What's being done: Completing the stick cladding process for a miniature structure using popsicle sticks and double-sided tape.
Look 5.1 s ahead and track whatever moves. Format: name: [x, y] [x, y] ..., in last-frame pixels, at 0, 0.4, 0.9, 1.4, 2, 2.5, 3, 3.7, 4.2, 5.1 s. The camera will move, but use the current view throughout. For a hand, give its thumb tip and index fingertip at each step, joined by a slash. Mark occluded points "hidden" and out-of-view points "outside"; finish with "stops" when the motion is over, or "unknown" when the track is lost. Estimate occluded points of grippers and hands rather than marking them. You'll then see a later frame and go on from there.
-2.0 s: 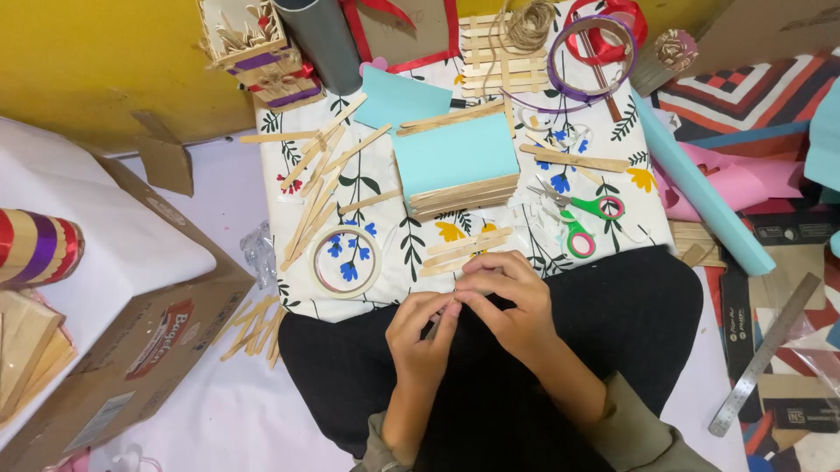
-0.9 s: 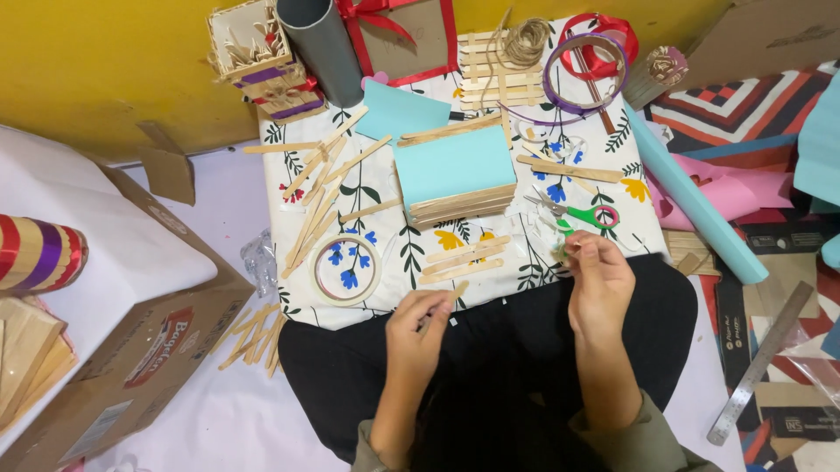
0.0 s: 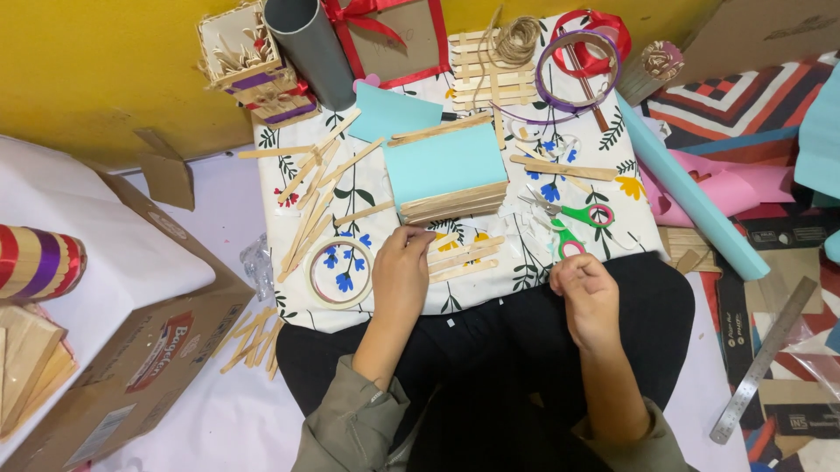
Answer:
white double-sided tape roll: [340, 273] [340, 273] [340, 273] [340, 273] [340, 273] [339, 269] [378, 314] [455, 351] [471, 350] [466, 331]
green-handled scissors: [562, 218] [562, 218] [562, 218] [562, 218] [562, 218] [562, 218] [562, 218] [562, 218] [577, 224] [523, 345]
left hand: [423, 245]/[435, 237] [371, 279]/[376, 266] [348, 300]/[345, 290] [352, 303]/[344, 294] [355, 302]/[351, 293] [375, 279]/[365, 273] [396, 341]/[385, 319] [450, 354]/[461, 350] [455, 351]/[461, 330] [470, 350]/[463, 313]
right hand: [563, 264]/[565, 277] [548, 274]/[536, 274] [605, 211]/[601, 214] [572, 198]/[565, 182] [567, 206]/[581, 173] [582, 193]/[586, 190] [419, 305]/[419, 298] [576, 249]/[592, 211] [592, 248]/[592, 218] [517, 396]/[516, 356]

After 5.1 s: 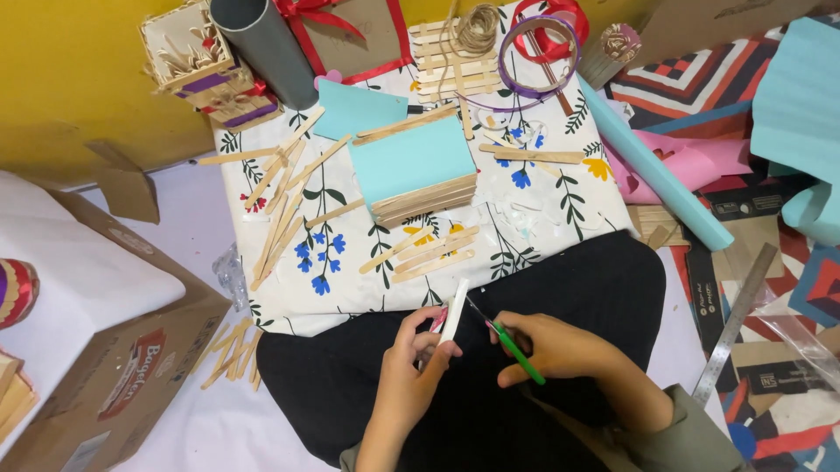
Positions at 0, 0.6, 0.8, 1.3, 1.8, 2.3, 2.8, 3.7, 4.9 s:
white double-sided tape roll: [444, 328] [432, 334] [438, 334] [439, 334] [438, 335] [443, 335] [395, 335] [375, 345] [339, 281]
green-handled scissors: [503, 337] [501, 353] [500, 356] [477, 367] [476, 364] [486, 358] [508, 346] [491, 316] [467, 247]
small white tape piece: hidden hidden hidden [472, 328] [463, 320] [471, 319] [481, 310] [405, 325] hidden
left hand: [451, 346]/[442, 310] [453, 359]/[447, 319] [451, 349]/[459, 332] [451, 342]/[457, 346] [450, 340]/[455, 343] [451, 346]/[459, 344] [413, 344]/[404, 310] [387, 348]/[347, 322] [421, 273]/[374, 236]
right hand: [500, 388]/[497, 348] [505, 406]/[503, 369] [500, 412]/[501, 371] [473, 425]/[469, 373] [465, 412]/[479, 381] [480, 416]/[471, 354] [501, 394]/[502, 335] [455, 355]/[468, 319] [445, 266]/[457, 251]

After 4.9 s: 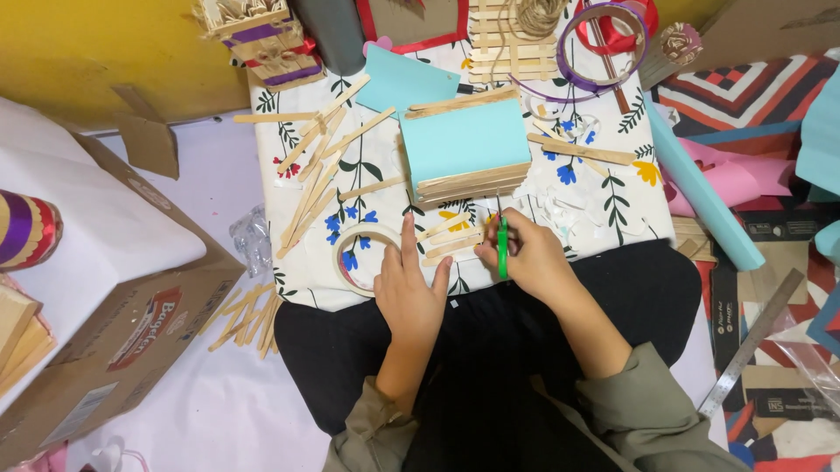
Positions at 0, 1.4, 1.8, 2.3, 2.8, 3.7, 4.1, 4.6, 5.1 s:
white double-sided tape roll: [367, 258] [369, 258] [372, 257] [354, 266] [438, 331] [433, 331] [440, 337] [429, 331] [424, 329]
green-handled scissors: [501, 236] [495, 237] [479, 240] [533, 236] [503, 325] [498, 335] [500, 336] [521, 286] [489, 314]
left hand: [450, 258]/[407, 216] [452, 258]/[409, 213] [460, 256]/[409, 208] [426, 256]/[390, 216] [456, 345]/[440, 284] [458, 359]/[458, 290] [464, 368]/[469, 312] [458, 362]/[455, 293] [454, 363]/[465, 299]
right hand: [476, 253]/[490, 239] [473, 253]/[487, 239] [494, 259]/[490, 234] [513, 249]/[531, 219] [513, 390]/[503, 321] [520, 399]/[503, 324] [524, 400]/[500, 318] [479, 330]/[494, 296] [480, 314]/[474, 305]

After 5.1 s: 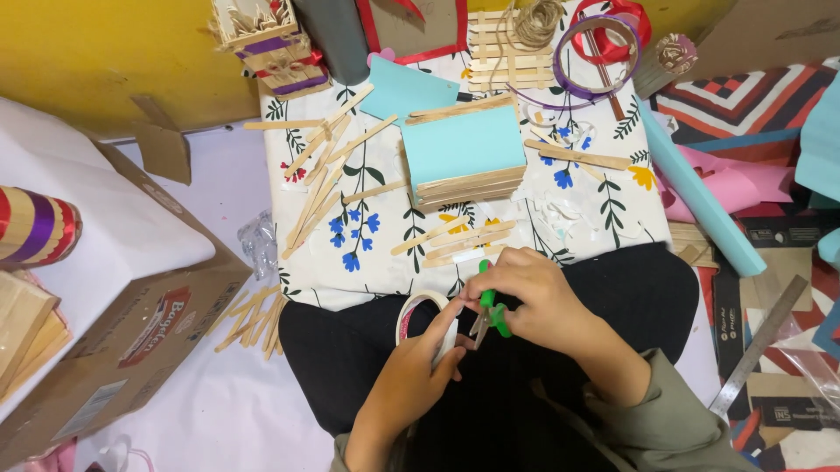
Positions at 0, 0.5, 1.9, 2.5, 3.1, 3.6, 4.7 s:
white double-sided tape roll: [424, 324] [403, 317] [384, 258] stops
green-handled scissors: [487, 308] [518, 311] [537, 230] [504, 230] [507, 233] [500, 225] [525, 213]
small white tape piece: [448, 340] [462, 321] [469, 243] stops
left hand: [453, 357]/[463, 295] [436, 339]/[388, 274] [425, 272]/[452, 247] [427, 270]/[452, 246] [428, 270]/[452, 244] [428, 273]/[452, 245] [427, 278]/[448, 249]
right hand: [478, 309]/[472, 299] [485, 322]/[501, 310] [494, 249]/[513, 234] [479, 240]/[499, 231] [482, 240]/[503, 229] [479, 243]/[499, 222] [486, 240]/[507, 220]

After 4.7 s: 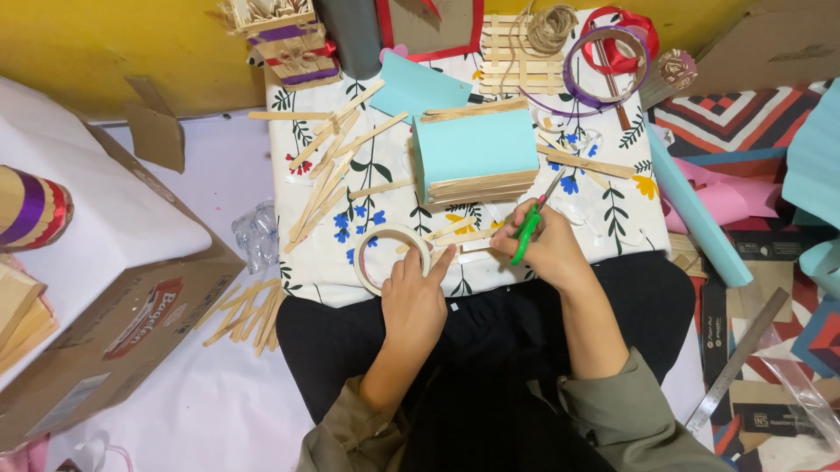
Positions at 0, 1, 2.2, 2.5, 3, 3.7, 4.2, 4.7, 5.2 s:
white double-sided tape roll: [391, 261] [393, 261] [443, 317] [448, 332] [456, 336] [446, 334] [440, 324] [434, 323] [395, 312]
green-handled scissors: [533, 218] [508, 227] [538, 325] [571, 316] [495, 357] [560, 331] [500, 359] [523, 335] [587, 271]
small white tape piece: hidden hidden hidden [477, 307] [492, 316] [479, 326] [471, 332] [492, 301] [513, 271]
left hand: [431, 280]/[453, 251] [439, 279]/[457, 248] [472, 335]/[461, 295] [461, 329]/[465, 326] [472, 332]/[480, 341] [452, 332]/[455, 340] [469, 347]/[444, 289] [463, 349]/[461, 311] [411, 329]/[352, 292]
right hand: [492, 243]/[515, 224] [486, 242]/[502, 229] [482, 332]/[510, 321] [505, 317]/[535, 282] [489, 416]/[482, 374] [551, 388]/[532, 336] [497, 390]/[497, 334] [487, 351]/[497, 327] [536, 276]/[562, 265]

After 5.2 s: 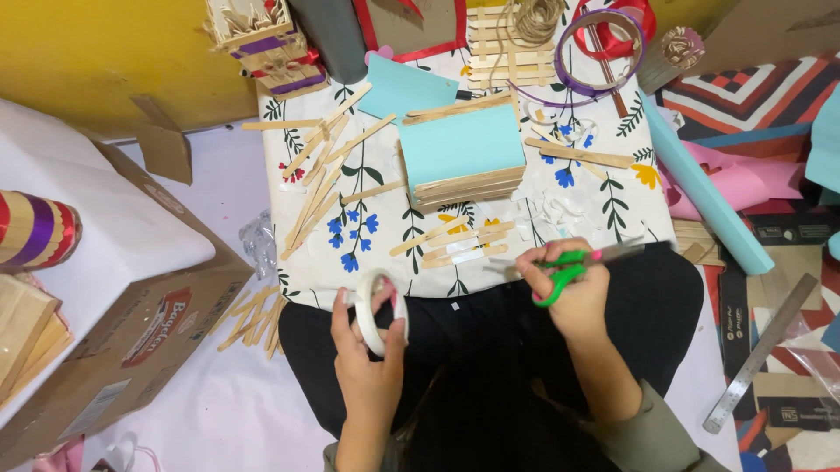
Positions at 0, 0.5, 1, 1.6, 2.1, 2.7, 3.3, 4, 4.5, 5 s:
white double-sided tape roll: [381, 312] [373, 243] [373, 239] [375, 236] [376, 235] [376, 235] [377, 236] [373, 271] [440, 323] [428, 322]
green-handled scissors: [576, 264] [565, 221] [546, 214] [520, 221] [520, 215] [521, 219] [512, 221] [569, 236] [497, 318] [492, 328]
small white tape piece: [501, 266] [499, 231] [483, 231] hidden hidden hidden hidden [468, 236] stops
left hand: [397, 328]/[338, 293] [423, 244]/[404, 202] [441, 239]/[395, 189] [444, 235]/[397, 183] [444, 235]/[398, 183] [444, 235]/[399, 182] [445, 235]/[399, 182] [391, 284]/[362, 239] [453, 347]/[441, 280] [451, 351]/[452, 283]
right hand: [525, 270]/[550, 258] [516, 227]/[545, 222] [499, 230]/[526, 221] [483, 227]/[510, 217] [478, 228]/[506, 217] [486, 226]/[511, 219] [486, 228]/[527, 206] [518, 243]/[541, 213] [518, 382]/[503, 321] [512, 386]/[518, 339]

